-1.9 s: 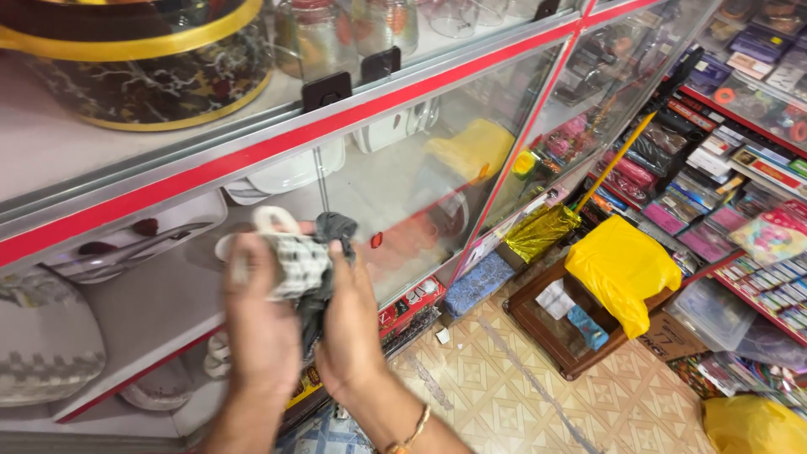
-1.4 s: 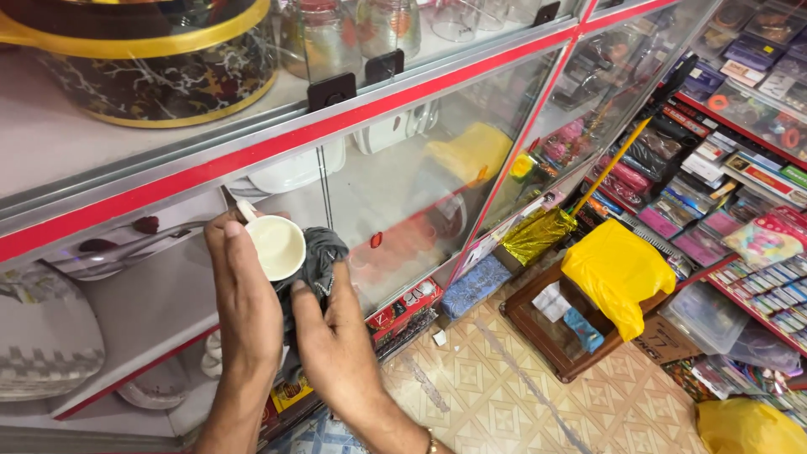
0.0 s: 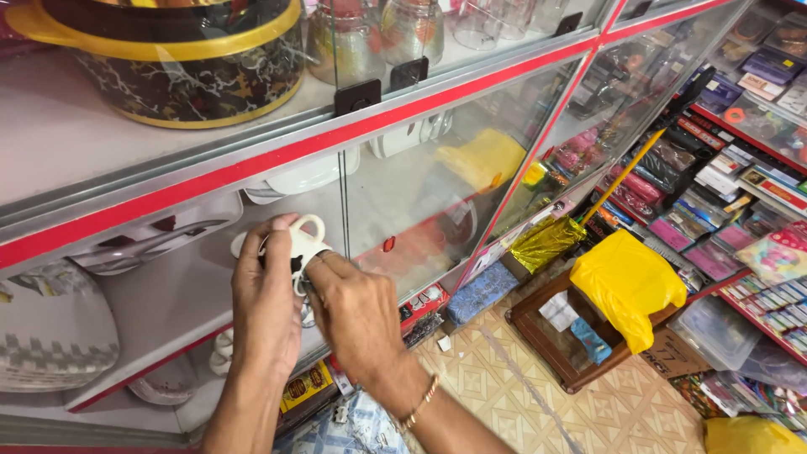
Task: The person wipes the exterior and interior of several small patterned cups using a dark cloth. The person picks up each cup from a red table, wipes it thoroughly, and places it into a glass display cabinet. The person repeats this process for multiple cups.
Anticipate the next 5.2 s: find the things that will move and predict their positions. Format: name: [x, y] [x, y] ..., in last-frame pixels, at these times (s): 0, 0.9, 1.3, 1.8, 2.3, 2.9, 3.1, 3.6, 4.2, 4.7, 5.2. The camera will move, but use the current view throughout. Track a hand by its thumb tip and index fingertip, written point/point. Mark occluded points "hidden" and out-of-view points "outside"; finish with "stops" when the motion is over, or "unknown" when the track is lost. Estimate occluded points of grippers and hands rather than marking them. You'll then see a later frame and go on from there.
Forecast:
small black-and-white patterned cup: [295, 252] [295, 267] [260, 252] [281, 244] [321, 263] [309, 298] [276, 299] [226, 300] [261, 325] [200, 303] [214, 269]
dark grey cloth: [310, 271] [327, 236] [290, 268] [344, 268] [383, 275] [328, 376] [285, 340] [295, 318] [307, 294] [283, 309] [266, 295]
left hand: [278, 229]/[295, 223] [287, 241]/[307, 240] [242, 238]/[267, 231] [232, 235]/[276, 222] [287, 245]/[313, 232] [297, 293]/[297, 267] [254, 288]/[266, 269] [227, 279]/[238, 267] [231, 289]/[263, 284] [233, 297]/[182, 278] [237, 281]/[198, 259]
right hand: [299, 286]/[298, 277] [331, 219]/[318, 187] [296, 308]/[291, 250] [339, 287]/[349, 257] [397, 292]/[394, 250] [302, 321]/[298, 323] [294, 340]/[282, 323] [252, 344]/[251, 334] [302, 304]/[299, 289] [288, 328]/[287, 293] [265, 309]/[275, 283]

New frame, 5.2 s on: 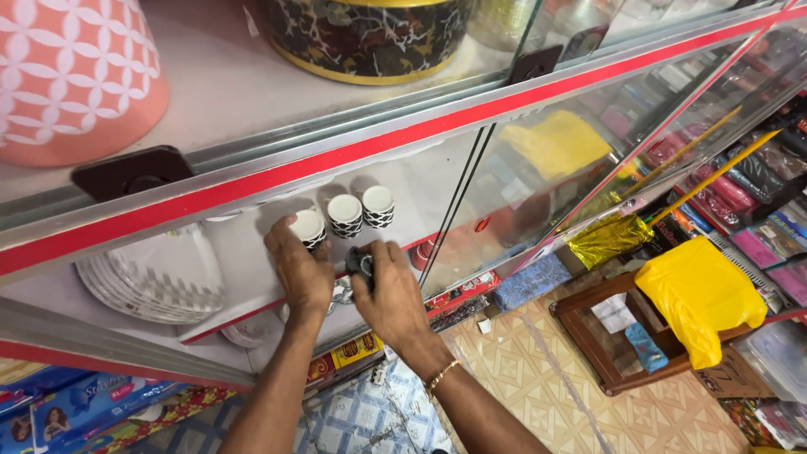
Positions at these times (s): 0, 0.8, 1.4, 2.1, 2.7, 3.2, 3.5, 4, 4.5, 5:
small black-and-white patterned cup: [308, 230] [314, 230] [309, 230] [305, 229] [334, 251] stops
dark grey cloth: [361, 264] [359, 255] [364, 247] [371, 260] [425, 333] outside outside outside outside outside
left hand: [324, 243]/[292, 217] [329, 242]/[296, 215] [350, 229]/[339, 200] [316, 254]/[279, 209] [391, 315]/[403, 323] outside outside outside outside outside
right hand: [359, 278]/[369, 253] [355, 270]/[358, 218] [365, 261]/[371, 207] [374, 276]/[380, 225] [414, 359]/[436, 302] outside outside outside outside outside

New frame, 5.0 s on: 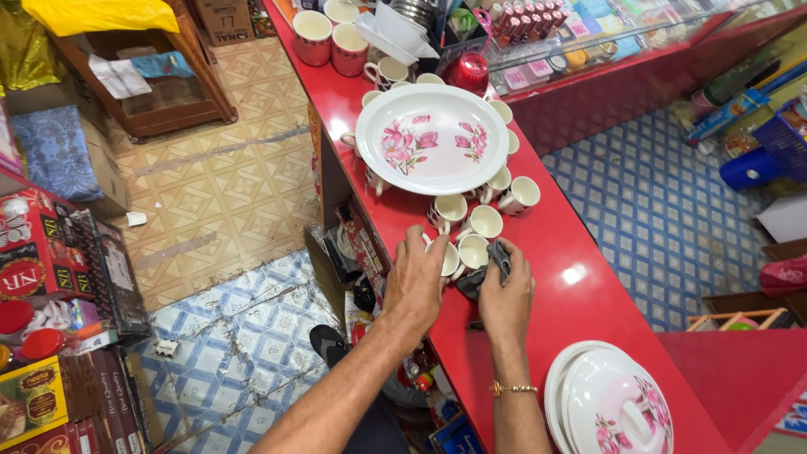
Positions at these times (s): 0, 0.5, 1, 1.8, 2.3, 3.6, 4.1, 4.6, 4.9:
dark grey cloth: [489, 269] [512, 240] [243, 208] outside outside outside outside outside outside
small black-and-white patterned cup: [443, 261] [423, 270] [121, 265] outside outside outside outside outside outside
left hand: [437, 281]/[444, 234] [439, 295]/[418, 246] [230, 245]/[226, 238] outside outside outside outside outside outside
right hand: [494, 261]/[503, 243] [521, 234]/[532, 214] [236, 215]/[242, 185] outside outside outside outside outside outside

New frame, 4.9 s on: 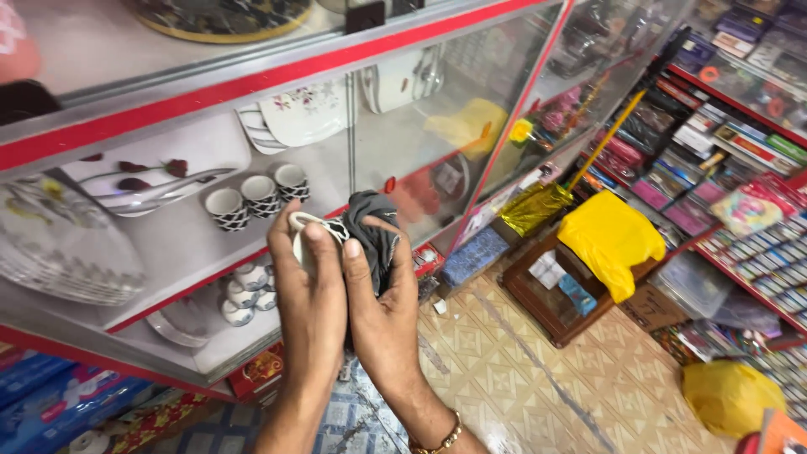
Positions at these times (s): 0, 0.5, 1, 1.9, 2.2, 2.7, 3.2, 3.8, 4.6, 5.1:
dark grey cloth: [371, 236] [357, 247] [368, 221] [356, 236] [348, 234] [352, 225] [377, 230] [319, 248] [341, 260] [323, 289]
small black-and-white patterned cup: [322, 243] [318, 271] [347, 301] [331, 277] [322, 258] [336, 267] [340, 244] [302, 240] [323, 246] [329, 267]
left hand: [314, 225]/[303, 204] [304, 252]/[331, 249] [330, 269]/[354, 273] [319, 249]/[349, 256] [294, 239]/[323, 235] [345, 264]/[351, 245] [343, 239]/[340, 212] [282, 216]/[310, 210] [302, 233]/[321, 243] [304, 231]/[333, 251]
right hand: [355, 252]/[362, 229] [360, 257]/[362, 239] [369, 221]/[357, 183] [355, 238]/[339, 214] [353, 241]/[344, 202] [362, 225]/[344, 195] [377, 236]/[367, 205] [335, 238]/[321, 199] [376, 286]/[369, 233] [345, 317]/[336, 289]

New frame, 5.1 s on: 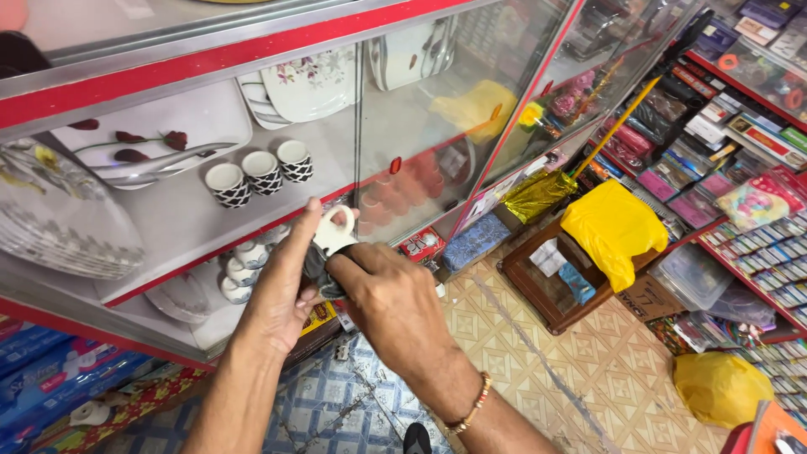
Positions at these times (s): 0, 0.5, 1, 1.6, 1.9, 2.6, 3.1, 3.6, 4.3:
dark grey cloth: [323, 269] [375, 252] [324, 266] [343, 279] [327, 258] [398, 228] [348, 200] [294, 184] [346, 204]
small black-and-white patterned cup: [329, 246] [303, 234] [314, 242] [331, 250] [316, 233] [346, 231] [332, 251] [276, 221] [332, 228]
left hand: [304, 207]/[334, 229] [277, 202]/[309, 213] [298, 208]/[327, 220] [322, 210]/[341, 225] [299, 204]/[324, 215] [373, 232]/[319, 191] [336, 216]/[354, 220] [246, 183]/[307, 175] [300, 204]/[329, 192]
right hand: [345, 299]/[337, 269] [378, 253]/[376, 242] [356, 294]/[321, 252] [346, 268]/[330, 245] [342, 281]/[328, 246] [378, 242]/[385, 219] [354, 186]/[335, 156] [322, 206]/[314, 140] [383, 225]/[380, 190]

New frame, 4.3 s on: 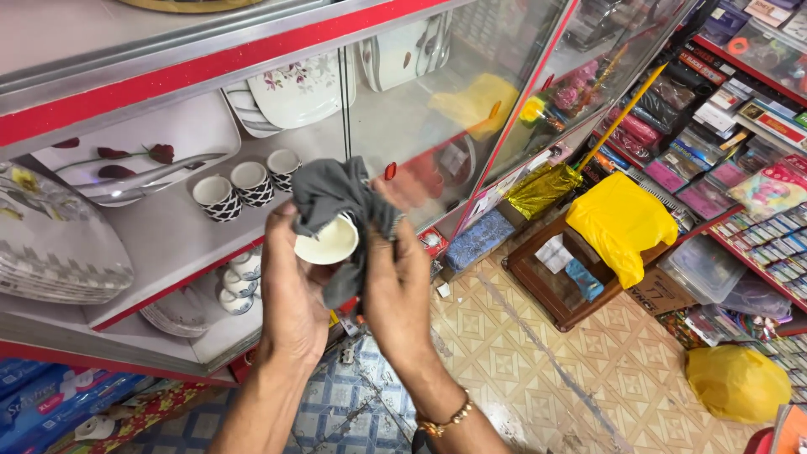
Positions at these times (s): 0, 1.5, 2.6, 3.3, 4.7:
dark grey cloth: [340, 212] [339, 305] [363, 236] [338, 244] [403, 297]
small black-and-white patterned cup: [325, 240] [330, 234] [339, 260] [315, 273] [367, 268]
left hand: [290, 216]/[321, 202] [313, 209]/[333, 213] [338, 249]/[350, 233] [275, 250]/[301, 229] [360, 293]/[363, 266]
right hand: [379, 233]/[375, 196] [326, 278]/[328, 254] [347, 240]/[342, 215] [330, 250]/[314, 233] [356, 214]/[335, 225]

